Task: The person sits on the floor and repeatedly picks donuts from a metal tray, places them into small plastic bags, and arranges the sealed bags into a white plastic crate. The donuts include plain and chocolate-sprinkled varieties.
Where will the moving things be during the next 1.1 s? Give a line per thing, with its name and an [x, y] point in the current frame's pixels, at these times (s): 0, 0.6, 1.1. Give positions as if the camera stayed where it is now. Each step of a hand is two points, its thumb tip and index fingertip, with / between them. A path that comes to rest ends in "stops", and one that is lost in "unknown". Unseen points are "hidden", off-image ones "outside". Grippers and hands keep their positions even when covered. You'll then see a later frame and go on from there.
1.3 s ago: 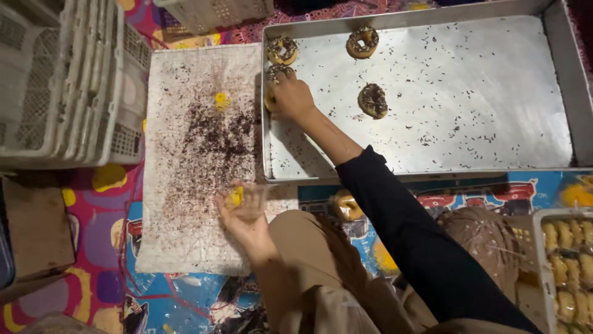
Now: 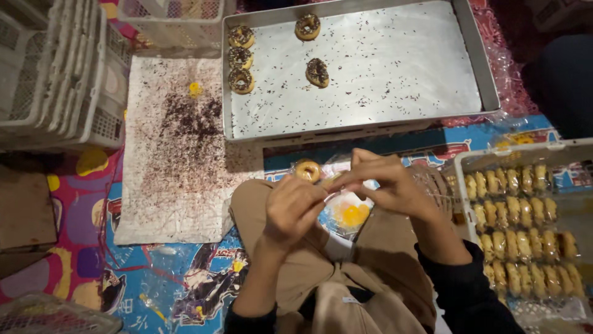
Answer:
small clear plastic bag with yellow label: [335, 183] [301, 190] [308, 203]
left hand: [325, 197]/[320, 193] [306, 212]/[302, 205] [304, 220]/[302, 213]
right hand: [345, 192]/[337, 175] [331, 201]/[327, 187] [323, 217]/[314, 207]

